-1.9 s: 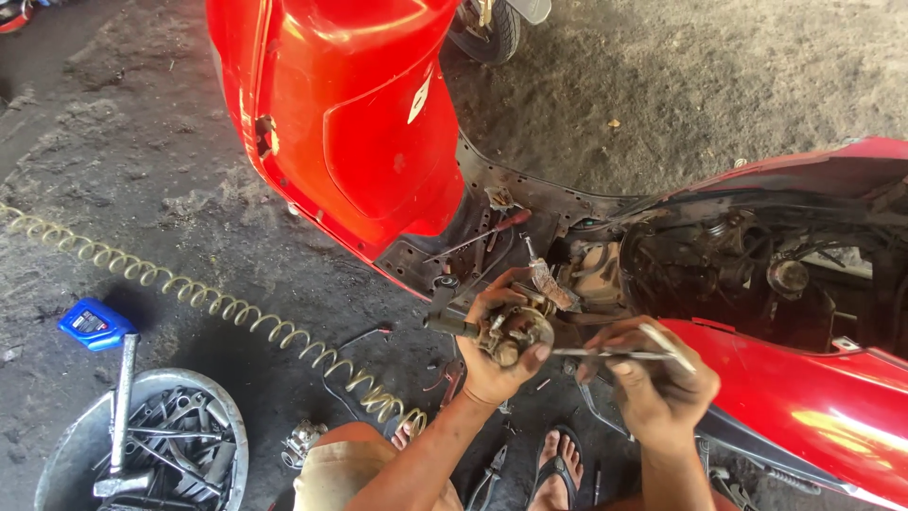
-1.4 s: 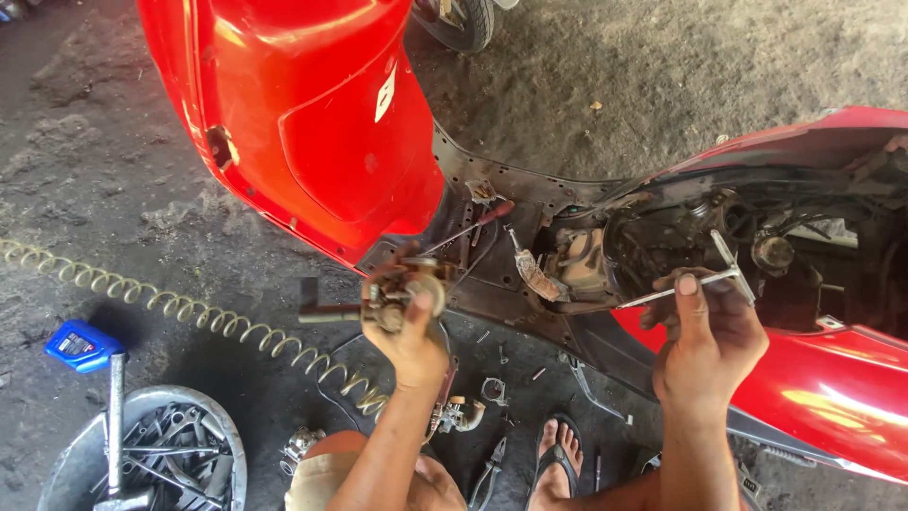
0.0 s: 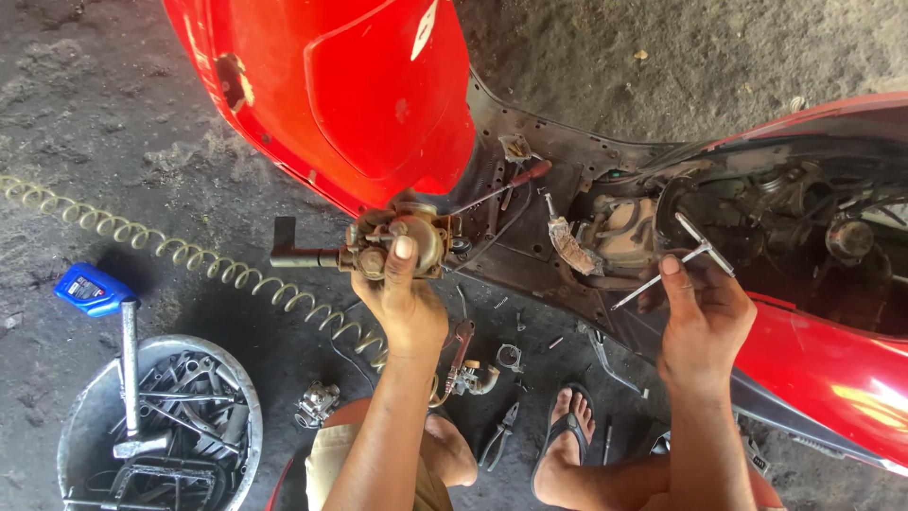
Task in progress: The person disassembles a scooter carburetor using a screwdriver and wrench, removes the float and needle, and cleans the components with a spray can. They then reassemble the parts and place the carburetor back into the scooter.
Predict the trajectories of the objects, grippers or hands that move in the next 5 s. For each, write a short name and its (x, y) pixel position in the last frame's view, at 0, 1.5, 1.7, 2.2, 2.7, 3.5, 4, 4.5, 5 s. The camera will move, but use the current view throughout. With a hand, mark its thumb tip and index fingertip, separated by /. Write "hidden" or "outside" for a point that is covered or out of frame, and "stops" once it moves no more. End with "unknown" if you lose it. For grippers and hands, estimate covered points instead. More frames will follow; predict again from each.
dirty carburetor with hose: (396, 248) (524, 267) (526, 267) (531, 266) (480, 226) hidden hidden hidden hidden
small T-handle wrench: (672, 270) (602, 302) (602, 302) (599, 300) (620, 264) (677, 263) (722, 262) (718, 256) (668, 213)
left hand: (403, 243)/(383, 217) (549, 274)/(539, 257) (551, 274)/(539, 255) (568, 277)/(547, 257) (531, 243)/(494, 207) (352, 457)/(338, 444) (365, 390)/(351, 379) (453, 350)/(453, 333) (554, 246)/(574, 258)
right hand: (669, 262)/(668, 258) (591, 305)/(591, 294) (591, 305)/(591, 293) (583, 301)/(597, 288) (582, 276)/(595, 257) (689, 255)/(679, 253) (746, 248)/(726, 260) (734, 240)/(728, 225) (667, 205)/(663, 213)

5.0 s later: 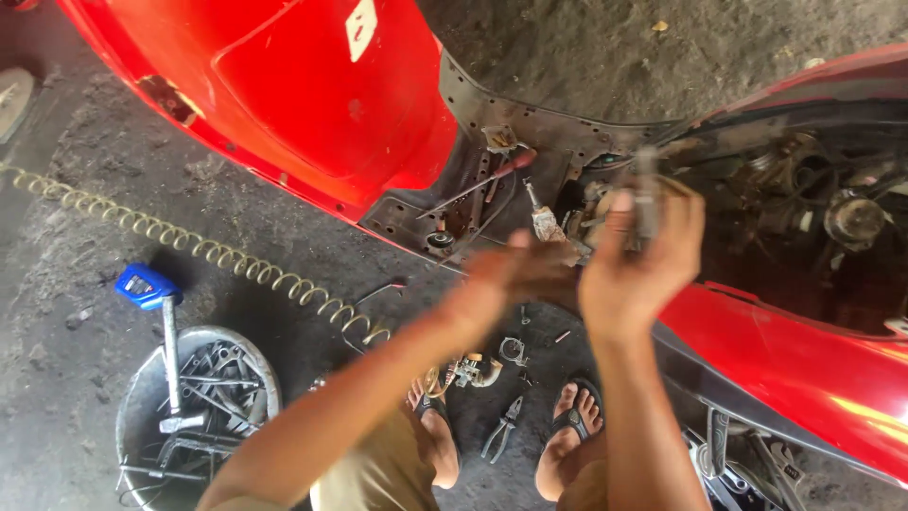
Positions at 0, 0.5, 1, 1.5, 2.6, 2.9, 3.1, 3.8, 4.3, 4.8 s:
small T-handle wrench: (641, 199) (588, 186) (506, 255) (510, 256) (523, 275) stops
round black diaphragm with metal slide: (440, 240) (440, 240) (440, 240) (446, 241) (487, 262) (529, 222) (545, 218) (484, 221) (446, 242) (448, 236)
left hand: (525, 239)/(560, 251) (501, 242)/(498, 245) (449, 254)/(441, 230) (440, 232)/(443, 223) (476, 251)/(472, 207) (441, 194)/(441, 182) (451, 210)/(450, 193) (483, 251)/(478, 219) (446, 251)/(438, 231) (445, 252)/(441, 232)
right hand: (635, 190)/(634, 199) (577, 185)/(585, 189) (516, 277)/(522, 272) (525, 273)/(522, 260) (510, 259)/(515, 229) (537, 237)/(552, 203) (549, 232)/(564, 206) (488, 241)/(494, 219) (530, 225)/(535, 208) (541, 221)/(544, 210)

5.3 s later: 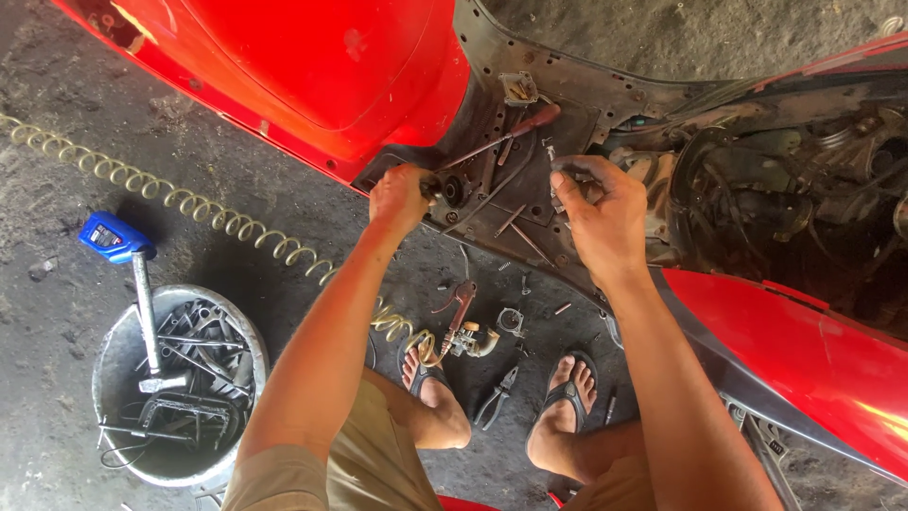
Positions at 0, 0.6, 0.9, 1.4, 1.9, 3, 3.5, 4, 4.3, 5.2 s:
round black diaphragm with metal slide: (445, 189) (442, 191) (439, 192) hidden hidden hidden hidden (407, 208) stops
thin carburetor needle: hidden hidden hidden hidden hidden hidden (508, 198) (523, 217) (515, 221) (521, 215)
left hand: (431, 202)/(433, 179) (427, 201)/(428, 177) (424, 198)/(429, 174) (454, 188)/(455, 186) (457, 185)/(458, 188) (491, 171)/(486, 170) (495, 196)/(497, 190) (515, 229)/(511, 212) stops
right hand: (555, 178)/(557, 167) (555, 178)/(556, 168) (557, 178)/(557, 170) (554, 179)/(557, 168) (550, 176)/(553, 167) (533, 188)/(542, 177) (526, 202)/(519, 195) (546, 229)/(542, 204) (534, 232)/(538, 210) (549, 216)/(547, 198)

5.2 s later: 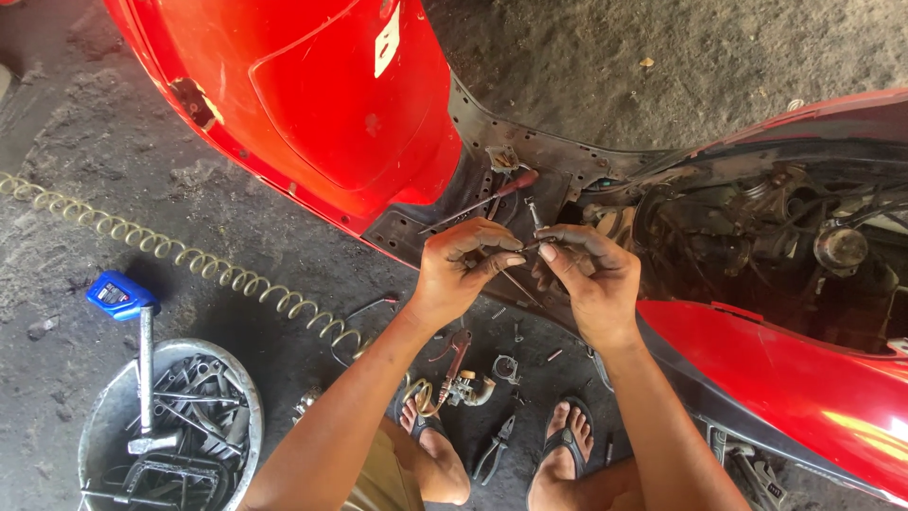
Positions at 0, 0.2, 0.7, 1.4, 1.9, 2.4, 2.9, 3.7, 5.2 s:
left hand: (516, 262)/(513, 248) (517, 260)/(514, 245) (517, 258)/(514, 245) (517, 257)/(519, 247) (515, 254)/(517, 242) (524, 263)/(521, 246) (519, 255)/(518, 245) (517, 249)/(514, 240) (507, 244)/(503, 237)
right hand: (546, 250)/(544, 237) (545, 254)/(543, 239) (545, 254)/(544, 239) (539, 264)/(543, 248) (536, 270)/(541, 255) (553, 252)/(551, 238) (544, 249)/(545, 235) (547, 243)/(543, 237) (531, 242)/(530, 238)

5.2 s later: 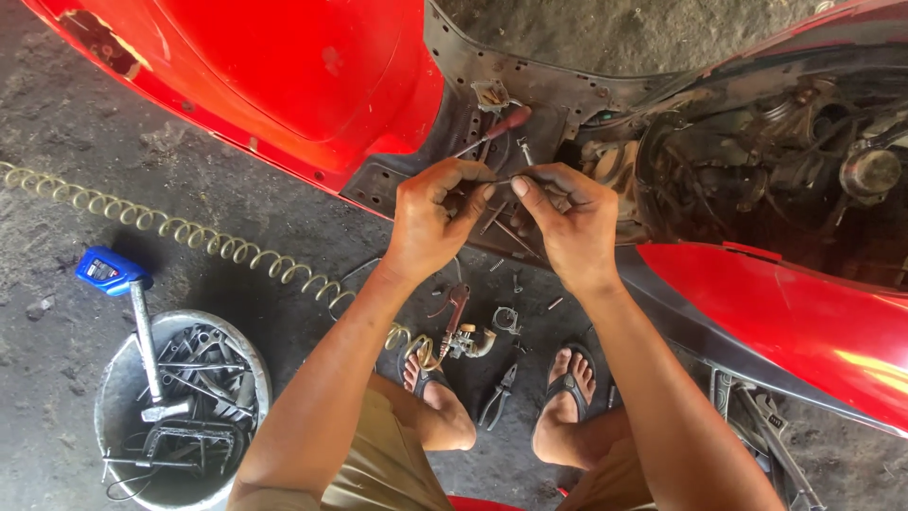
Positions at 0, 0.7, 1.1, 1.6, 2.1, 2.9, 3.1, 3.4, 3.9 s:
thin carburetor needle: (501, 182) (477, 154) (475, 150) (469, 147) (472, 150) (460, 143) (464, 144) (483, 158) (539, 204)
small dark jet tube: (516, 177) (548, 164) (516, 206) (510, 208) hidden hidden hidden hidden hidden
left hand: (490, 188)/(484, 180) (463, 166)/(462, 158) (460, 160)/(457, 153) (456, 160)/(450, 150) (460, 161)/(454, 150) (448, 160)/(442, 144) (449, 164)/(442, 149) (464, 172)/(460, 162) (515, 214)/(511, 203)
right hand: (517, 183)/(516, 180) (562, 154)/(562, 148) (501, 207)/(504, 202) (498, 210)/(503, 205) (498, 205)/(515, 186) (518, 109)/(515, 98) (501, 86)/(509, 71) (536, 102)/(533, 89) (585, 197)/(584, 181)

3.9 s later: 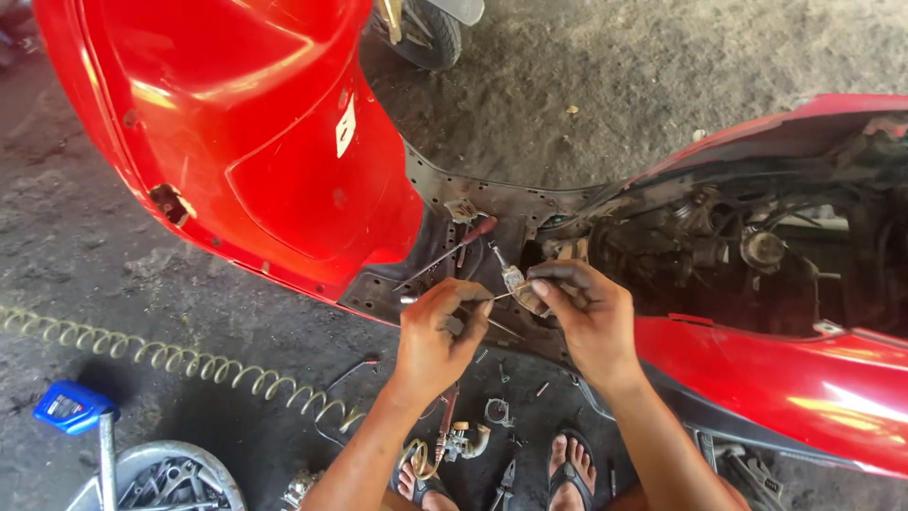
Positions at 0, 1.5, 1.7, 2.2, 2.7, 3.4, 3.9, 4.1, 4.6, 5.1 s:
thin carburetor needle: (502, 295) (494, 295) (493, 294) (494, 293) (494, 291) (494, 297) (489, 297) (487, 292) (481, 282) hidden
small brass jet tube: (522, 288) (503, 293) (503, 293) (501, 292) (502, 290) (506, 292) (501, 290) (500, 286) (493, 282) (491, 289)
left hand: (485, 304)/(481, 296) (484, 306)/(480, 293) (485, 304)/(480, 293) (483, 300)/(480, 290) (483, 301)/(482, 290) (486, 305)/(486, 290) (487, 303)/(482, 288) (487, 301)/(480, 286) (476, 290)/(474, 276) (480, 293)/(478, 277)
right hand: (538, 285)/(535, 273) (516, 297)/(518, 285) (516, 298)/(516, 286) (514, 296)/(517, 286) (516, 291)/(519, 283) (518, 284)/(519, 286) (515, 280)/(521, 286) (514, 282)/(511, 276) (503, 290)/(499, 276) (497, 299)/(495, 281)

